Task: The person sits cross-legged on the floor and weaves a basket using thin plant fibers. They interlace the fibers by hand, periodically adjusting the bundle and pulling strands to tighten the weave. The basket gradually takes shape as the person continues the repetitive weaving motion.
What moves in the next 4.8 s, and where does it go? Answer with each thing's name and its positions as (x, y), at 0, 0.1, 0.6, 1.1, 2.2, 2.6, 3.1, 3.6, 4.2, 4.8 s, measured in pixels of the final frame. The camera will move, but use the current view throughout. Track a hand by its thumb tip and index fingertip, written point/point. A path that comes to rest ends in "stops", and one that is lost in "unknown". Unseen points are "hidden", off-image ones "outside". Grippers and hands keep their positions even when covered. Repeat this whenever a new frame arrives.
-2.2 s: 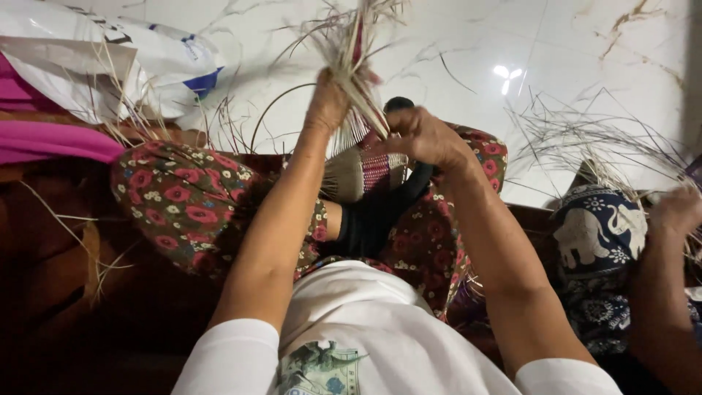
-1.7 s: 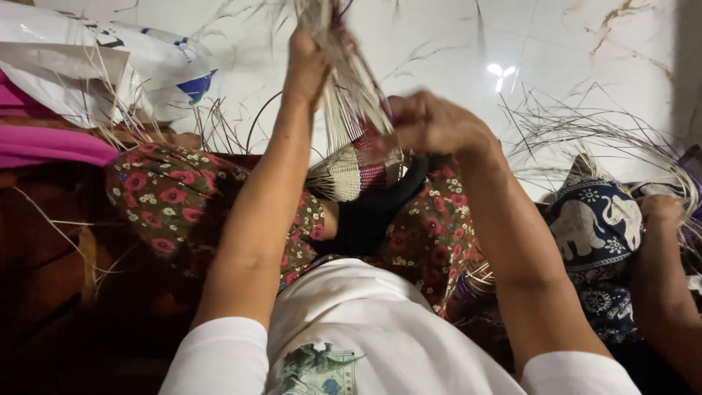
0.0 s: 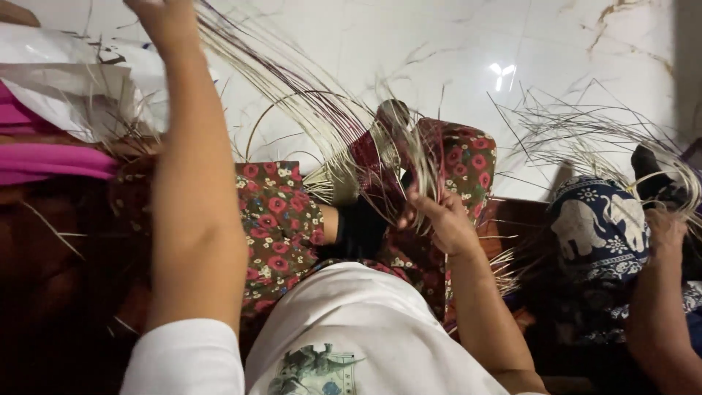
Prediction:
partly woven cream and maroon basket with loose fibers: (360, 167) (361, 167) (356, 156) (362, 168) (355, 160) (369, 156) (380, 160) (376, 166) stops
right hand: (412, 195)/(411, 195) (420, 182)/(417, 180) (482, 57)/(508, 33) (379, 122)/(372, 122) unknown

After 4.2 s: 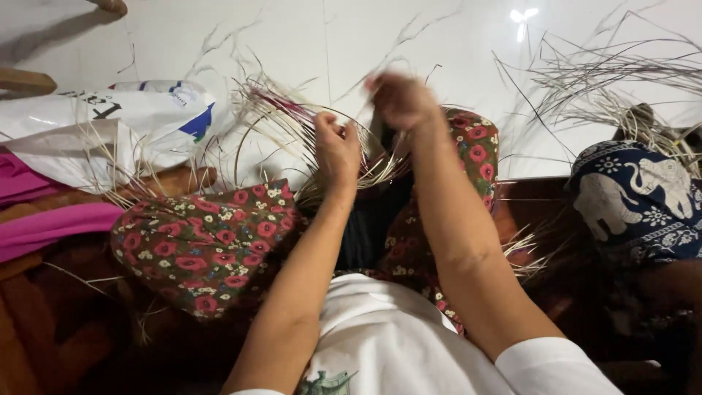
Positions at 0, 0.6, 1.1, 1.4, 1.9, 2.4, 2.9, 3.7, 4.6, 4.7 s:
partly woven cream and maroon basket with loose fibers: (371, 167) (369, 167) (376, 166) (348, 173) (367, 164) (374, 167) (374, 160) (358, 167) (344, 169) (342, 170)
left hand: (348, 123)/(335, 120) (353, 119)/(354, 122) (362, 130)/(354, 125) (363, 124)/(360, 125) (343, 117)/(340, 116) (359, 113)/(353, 125) (345, 114)/(335, 119) (316, 166)/(312, 165) (302, 167)/(309, 171) (294, 162)/(300, 165)
right hand: (390, 84)/(376, 79) (335, 101)/(342, 111) (462, 2)/outside (295, 133)/(298, 142) (367, 94)/(358, 84) (326, 106)/(325, 123) (374, 94)/(365, 95) (357, 112)/(359, 111) (352, 113)/(359, 117) (351, 113)/(359, 117)

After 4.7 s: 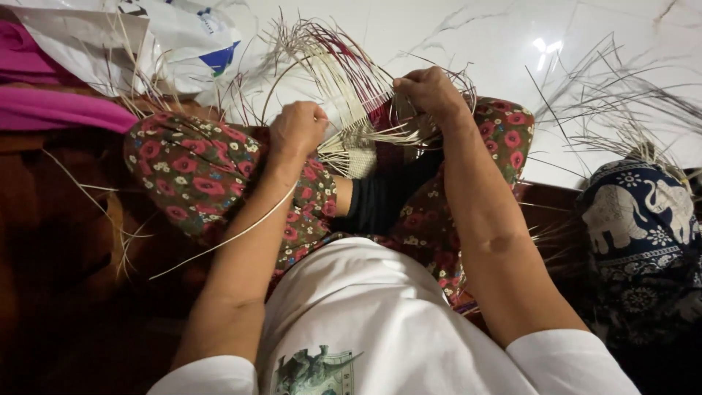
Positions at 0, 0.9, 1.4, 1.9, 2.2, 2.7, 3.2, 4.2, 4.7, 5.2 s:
partly woven cream and maroon basket with loose fibers: (367, 138) (370, 138) (378, 137) (382, 139) (370, 138) (360, 147) (361, 145) (372, 142) (359, 153) (359, 154)
left hand: (321, 119)/(325, 124) (306, 112)/(302, 129) (319, 135)/(318, 144) (162, 176)/(153, 161) (189, 206)/(184, 182) (320, 124)/(320, 116) (338, 128)/(339, 127) (336, 126)/(338, 127) (332, 131)/(327, 123) (325, 130)/(323, 122)
right hand: (394, 81)/(397, 89) (398, 80)/(396, 91) (401, 79)/(399, 91) (403, 79)/(404, 91) (393, 80)/(394, 91) (384, 168)/(376, 159) (370, 145)/(402, 107) (383, 113)/(382, 105) (337, 134)/(347, 127) (340, 131)/(354, 127)

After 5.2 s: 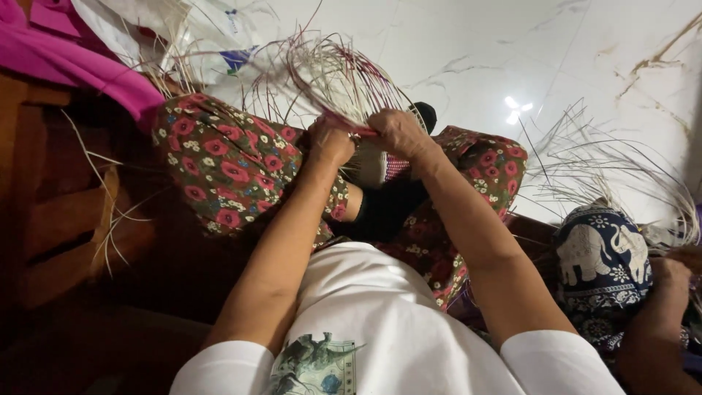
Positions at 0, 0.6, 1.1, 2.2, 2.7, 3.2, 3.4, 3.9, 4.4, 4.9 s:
left hand: (347, 138)/(344, 130) (344, 137)/(340, 129) (349, 142)/(345, 136) (354, 136)/(353, 138) (352, 135)/(351, 138) (356, 134)/(355, 141) (353, 142)/(351, 147) (360, 134)/(360, 140) stops
right hand: (363, 141)/(377, 138) (356, 137)/(368, 138) (365, 133)/(372, 134) (363, 141)/(379, 139) (365, 143)/(381, 140) (367, 139)/(384, 139) (368, 131)/(382, 130) (372, 137)/(389, 135) (376, 136)/(389, 136) (377, 139)/(389, 135)

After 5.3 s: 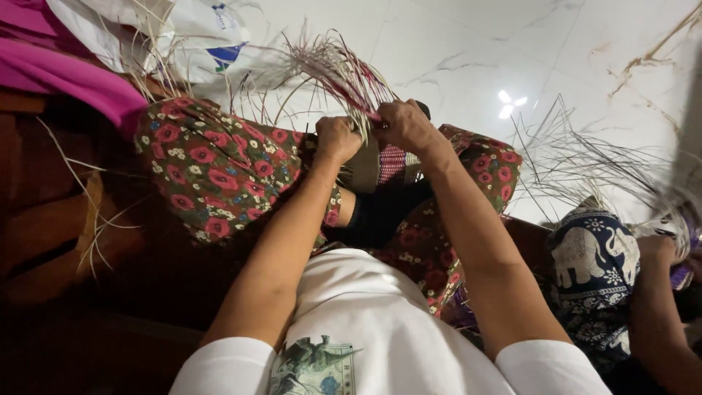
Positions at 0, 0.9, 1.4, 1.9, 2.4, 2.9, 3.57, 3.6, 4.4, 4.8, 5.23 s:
left hand: (359, 132)/(354, 137) (354, 139)/(358, 138) (358, 139)/(362, 137) (365, 136)/(366, 138) (362, 137)/(358, 137) (363, 135)/(361, 135) (369, 133)/(373, 130) stops
right hand: (368, 133)/(384, 128) (370, 125)/(384, 120) (371, 124)/(379, 120) (375, 131)/(389, 126) (374, 138)/(394, 130) (377, 135)/(393, 128) (383, 125)/(391, 119) (384, 121)/(391, 117) (384, 126)/(394, 124) (388, 120)/(392, 117) (390, 115)/(389, 112)

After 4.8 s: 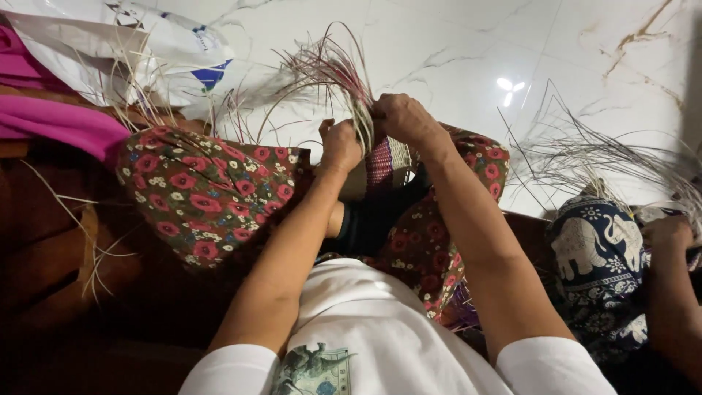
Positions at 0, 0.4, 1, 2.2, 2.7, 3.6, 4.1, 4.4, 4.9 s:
right hand: (372, 125)/(376, 121) (374, 119)/(372, 116) (370, 116)/(373, 113) (383, 113)/(374, 114) (391, 121)/(390, 123) (375, 117)/(379, 112) (378, 121)/(381, 122) (380, 119)/(384, 118) (377, 111)/(379, 111)

